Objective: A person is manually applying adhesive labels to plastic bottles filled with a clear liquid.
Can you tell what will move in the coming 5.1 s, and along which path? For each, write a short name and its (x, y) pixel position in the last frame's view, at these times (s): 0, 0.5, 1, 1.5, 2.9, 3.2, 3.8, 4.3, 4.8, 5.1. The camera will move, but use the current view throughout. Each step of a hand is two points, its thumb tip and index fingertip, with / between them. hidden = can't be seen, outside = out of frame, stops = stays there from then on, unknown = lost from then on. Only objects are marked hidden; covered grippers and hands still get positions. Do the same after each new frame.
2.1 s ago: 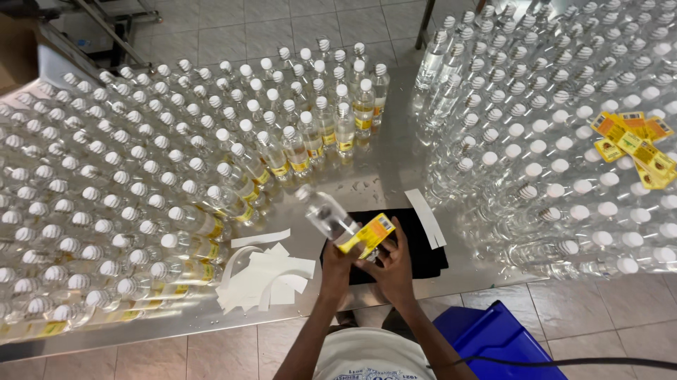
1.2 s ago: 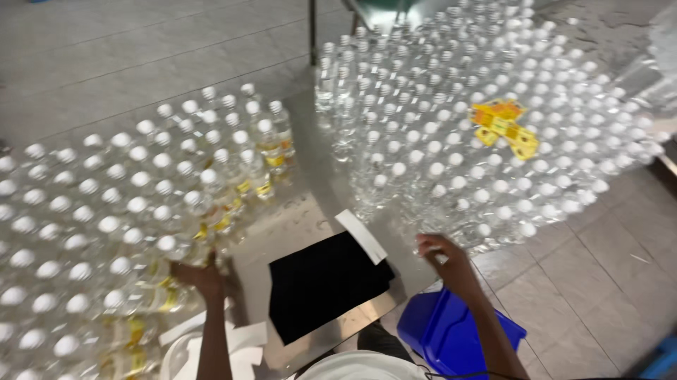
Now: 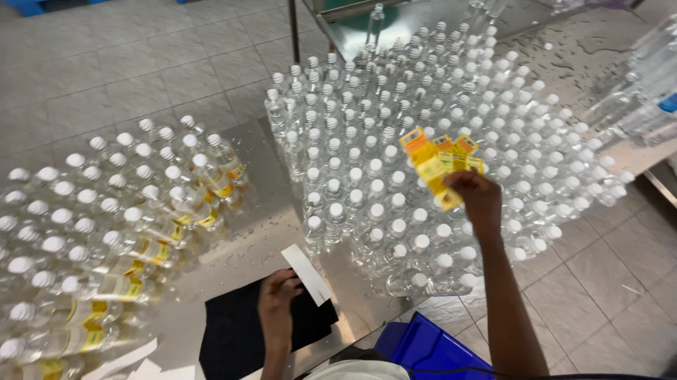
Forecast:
clear bottle with white cap: (315, 234) (321, 233) (303, 249) (269, 311) (252, 322) stops
yellow adhesive label: (432, 169) (250, 312) (212, 352) (227, 350) (231, 358) (253, 314) (222, 339) (217, 339) (226, 342) (240, 330)
left hand: (290, 282)/(285, 270) (249, 312)/(249, 304) (204, 356)/(202, 350) (220, 339)/(236, 321) (208, 335)/(214, 321) (242, 354)/(232, 327) (218, 346)/(214, 332) (215, 340)/(211, 328) (219, 343)/(205, 326) (188, 338)/(170, 326)
right hand: (443, 187)/(446, 182) (310, 251)/(332, 231) (290, 267)/(309, 252) (259, 315)/(279, 292) (224, 343)/(220, 315) (271, 297)/(277, 292) (217, 357)/(208, 334) (215, 355)/(217, 327) (228, 338)/(225, 324) (271, 326)/(272, 331)

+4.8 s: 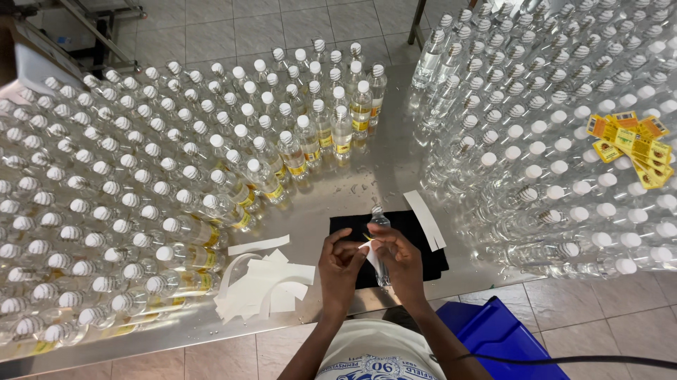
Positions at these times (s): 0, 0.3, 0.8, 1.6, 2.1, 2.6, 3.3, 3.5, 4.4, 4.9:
yellow adhesive label: (371, 249) (372, 247) (369, 253) (362, 272) (360, 241) (364, 236) (368, 244) (377, 255) (376, 263) (380, 265)
white backing paper strip: hidden (350, 238) (365, 254) (354, 260) (268, 263) (277, 272) stops
left hand: (365, 248)/(351, 232) (333, 239)/(319, 225) (362, 242)/(350, 222) (348, 244)/(362, 243) (245, 267)/(236, 264) (363, 258)/(352, 243) (363, 255)/(363, 259) (370, 260)/(370, 268) (372, 269)/(375, 277) (375, 268)/(368, 272)
right hand: (377, 245)/(372, 234) (395, 253)/(394, 258) (381, 242)/(374, 239) (364, 253)/(359, 247) (393, 236)/(388, 232) (380, 236)/(374, 235) (394, 273)/(387, 266) (391, 262)/(391, 262) (390, 265)/(393, 264) (386, 270)/(396, 260)

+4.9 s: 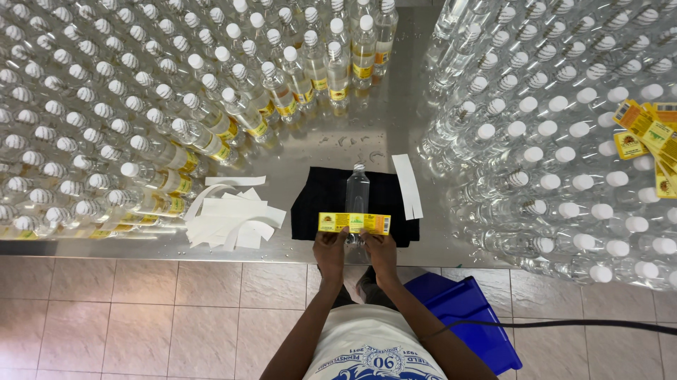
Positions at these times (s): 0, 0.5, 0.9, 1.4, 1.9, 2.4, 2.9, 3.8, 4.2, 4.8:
clear bottle with white cap: (358, 203) (349, 200) (272, 220) (350, 170) (351, 173) (248, 157) (265, 139) (231, 144) hidden hidden
yellow adhesive label: (354, 223) (360, 222) (305, 226) (360, 196) (356, 197) (253, 170) (259, 148) hidden hidden hidden
narrow white paper strip: (236, 180) (236, 180) (236, 180) (236, 180) (236, 180) (236, 180) (242, 170) (209, 184) stops
left hand: (347, 225)/(340, 227) (338, 223)/(333, 216) (315, 230)/(298, 218) (376, 201)/(370, 183) (369, 206)/(363, 186) (261, 203)/(243, 180) (271, 183)/(255, 164) (249, 141)/(232, 130) (238, 166)/(204, 154) (379, 202)/(364, 184)
right hand: (358, 229)/(373, 221) (355, 237)/(370, 217) (319, 244)/(323, 201) (369, 220)/(389, 182) (360, 213)/(376, 181) (261, 177)/(270, 151) (267, 161)/(280, 130) (266, 170)/(270, 151) (430, 203)/(429, 193) (644, 139)/(658, 122)

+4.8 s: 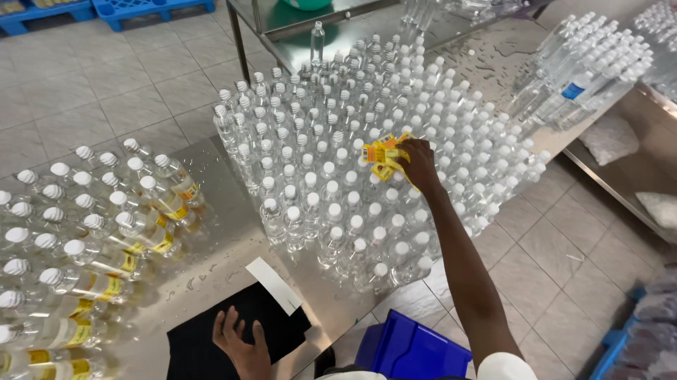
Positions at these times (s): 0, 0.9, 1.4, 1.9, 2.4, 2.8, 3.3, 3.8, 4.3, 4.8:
clear bottle with white cap: hidden hidden hidden (298, 224) (245, 326) (219, 350) stops
yellow adhesive label: (387, 155) (385, 152) (256, 310) outside outside outside outside (182, 362) (177, 359) (207, 365)
left hand: (253, 318)/(232, 310) (269, 309)/(254, 297) (250, 316)/(253, 315) outside (174, 374)/(177, 357) (144, 378)/(192, 362) (151, 373)/(166, 361) (165, 362)/(175, 348) (174, 361)/(179, 350) (202, 370)/(196, 345)
right hand: (396, 159)/(395, 146) (392, 145)/(391, 143) (281, 281)/(280, 270) (289, 228)/(315, 214) (241, 329)/(260, 314) (205, 330)/(211, 312) (169, 366)/(174, 332) (170, 375)/(169, 346) (178, 370)/(173, 348) (212, 323)/(212, 305)

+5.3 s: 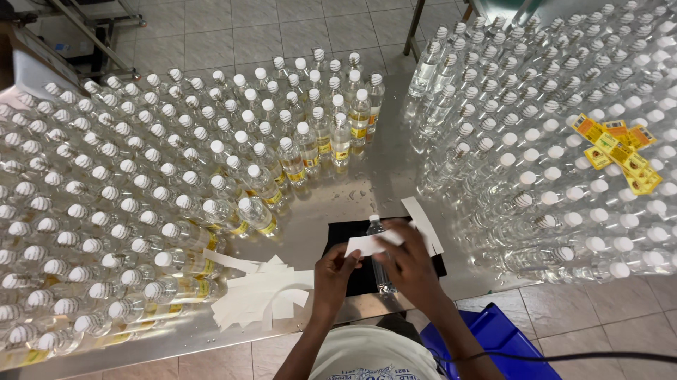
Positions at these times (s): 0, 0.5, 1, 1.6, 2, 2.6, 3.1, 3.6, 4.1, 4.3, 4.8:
yellow adhesive label: (373, 244) (369, 256) (377, 250) (372, 253) (383, 244) (395, 234) (415, 235) (374, 236) (379, 256) (377, 264) (375, 270)
white backing paper strip: hidden hidden (348, 246) (368, 261) (370, 251) (323, 253) (257, 251) stops
left hand: (358, 252)/(360, 246) (357, 251)/(360, 247) (328, 243)/(328, 234) (358, 245)/(352, 234) (384, 255)/(377, 235) (300, 257)/(301, 255) (358, 260)/(333, 250) (372, 244)/(377, 251) (370, 263)/(376, 273) (368, 270)/(367, 276) (365, 277)/(364, 282)
right hand: (381, 252)/(377, 239) (367, 257)/(361, 243) (396, 253)/(395, 257) (385, 244)/(382, 246) (386, 253)/(380, 247) (428, 234)/(423, 228) (425, 231)/(421, 231) (424, 250)/(424, 235) (388, 262)/(388, 261) (386, 267)/(388, 266) (387, 272)/(392, 270)

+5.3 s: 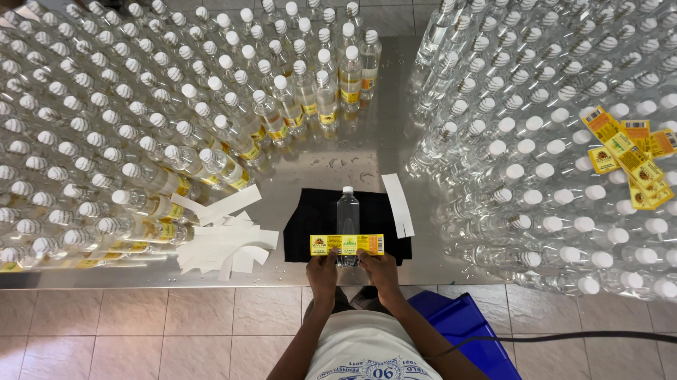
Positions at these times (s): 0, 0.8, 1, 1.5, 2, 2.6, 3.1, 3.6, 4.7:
clear bottle with white cap: (348, 225) (349, 223) (348, 223) (298, 224) (279, 205) (272, 149) (262, 138) stops
yellow adhesive label: (347, 245) (352, 244) (356, 244) (328, 230) (284, 214) (264, 159) (257, 157) stops
yellow adhesive label: hidden hidden hidden hidden hidden hidden hidden (613, 156) (415, 226)
left hand: (337, 248)/(336, 255) (339, 249)/(323, 242) (334, 245)/(325, 237) (341, 242)/(327, 222) (307, 225)/(295, 203) (263, 238)/(255, 222) (303, 226)/(304, 214) (353, 225)/(354, 215) (417, 225)/(417, 218)
right hand: (355, 247)/(364, 245) (343, 254)/(365, 237) (349, 254)/(360, 240) (337, 250)/(370, 211) (292, 226)/(295, 194) (275, 166)/(287, 145) (375, 198)/(377, 185) (629, 178)/(638, 169) (457, 250)/(455, 241)

